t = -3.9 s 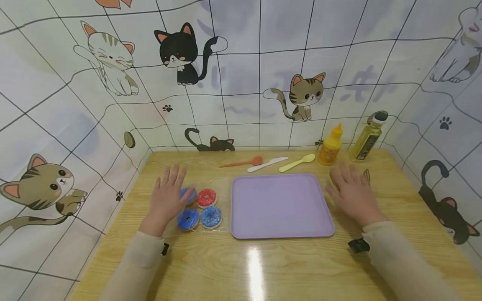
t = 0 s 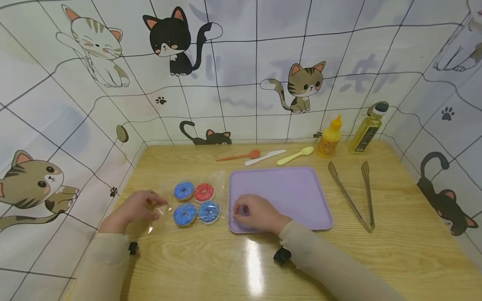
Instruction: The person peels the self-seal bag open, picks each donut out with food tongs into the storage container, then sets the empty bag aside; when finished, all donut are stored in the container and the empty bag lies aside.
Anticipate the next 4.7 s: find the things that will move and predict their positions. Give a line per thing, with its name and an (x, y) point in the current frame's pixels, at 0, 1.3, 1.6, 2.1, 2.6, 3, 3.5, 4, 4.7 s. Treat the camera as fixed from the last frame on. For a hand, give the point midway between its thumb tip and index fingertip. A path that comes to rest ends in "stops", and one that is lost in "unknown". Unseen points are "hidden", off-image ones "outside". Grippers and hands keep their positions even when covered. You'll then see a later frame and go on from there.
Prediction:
right hand: (237, 218) (227, 209) (231, 206) (238, 206) (237, 197) (228, 195) (226, 197) (232, 195) (239, 194)

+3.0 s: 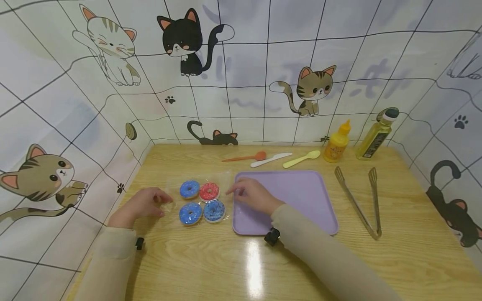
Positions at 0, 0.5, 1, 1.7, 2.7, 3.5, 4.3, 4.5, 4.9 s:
right hand: (233, 196) (232, 198) (238, 197) (245, 196) (235, 188) (244, 183) (240, 183) (242, 183) (250, 184)

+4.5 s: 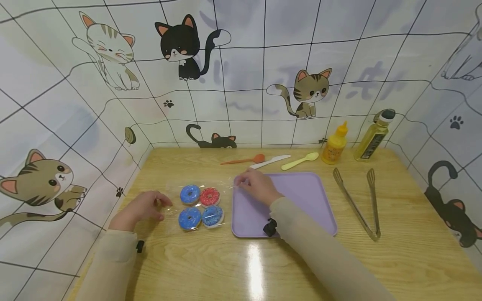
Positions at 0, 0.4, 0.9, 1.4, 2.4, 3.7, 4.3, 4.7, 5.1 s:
left hand: (170, 213) (170, 213) (171, 210) (199, 198) (210, 198) (206, 195) stops
right hand: (241, 185) (249, 186) (238, 198) (239, 206) (241, 206) (301, 190) (358, 190) (369, 196) (371, 203)

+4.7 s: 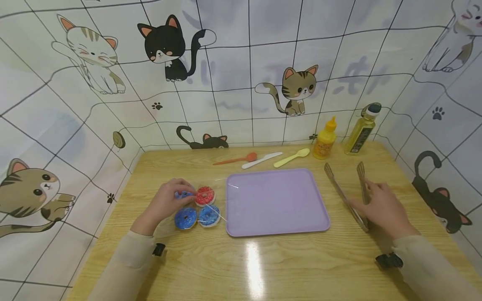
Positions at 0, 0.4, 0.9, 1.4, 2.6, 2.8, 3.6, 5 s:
metal food tongs: (354, 196) (354, 196) (355, 193) (341, 186) (254, 196) (248, 195) (234, 195) (296, 187)
red sprinkled donut: (204, 196) (204, 196) (204, 196) (204, 196) (204, 196) (204, 196) (204, 196) (264, 182)
right hand: (359, 189) (361, 196) (362, 197) (352, 194) (264, 197) (257, 196) (245, 195) (312, 193)

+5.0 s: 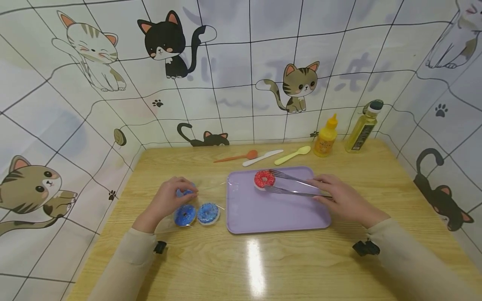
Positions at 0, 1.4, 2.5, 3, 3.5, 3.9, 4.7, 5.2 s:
metal food tongs: (297, 185) (322, 189) (255, 195) (248, 202) (241, 203) (240, 205) (262, 196) (285, 189)
red sprinkled donut: (264, 180) (292, 179) stops
blue donut with dark sprinkles: (209, 213) (209, 213) (209, 213) (209, 213) (209, 213) (204, 214) (223, 199) (245, 186)
right hand: (313, 190) (333, 193) (267, 196) (260, 200) (253, 201) (253, 202) (274, 198) (296, 193)

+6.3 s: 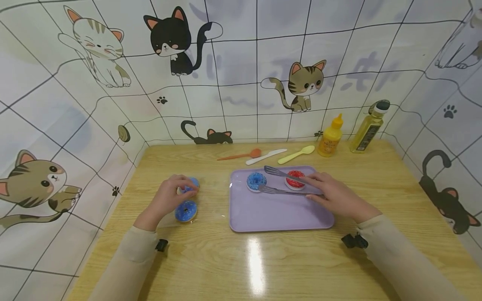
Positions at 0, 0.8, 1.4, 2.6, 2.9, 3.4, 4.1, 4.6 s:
metal food tongs: (294, 184) (256, 194) (238, 198) (220, 205) (223, 205) (240, 200) (282, 198) (317, 203)
blue frosted donut: (186, 211) (186, 211) (186, 211) (185, 211) (187, 210) (202, 204) (240, 196) (274, 198)
right hand: (305, 189) (269, 197) (249, 199) (232, 204) (234, 203) (250, 201) (293, 200) (332, 205)

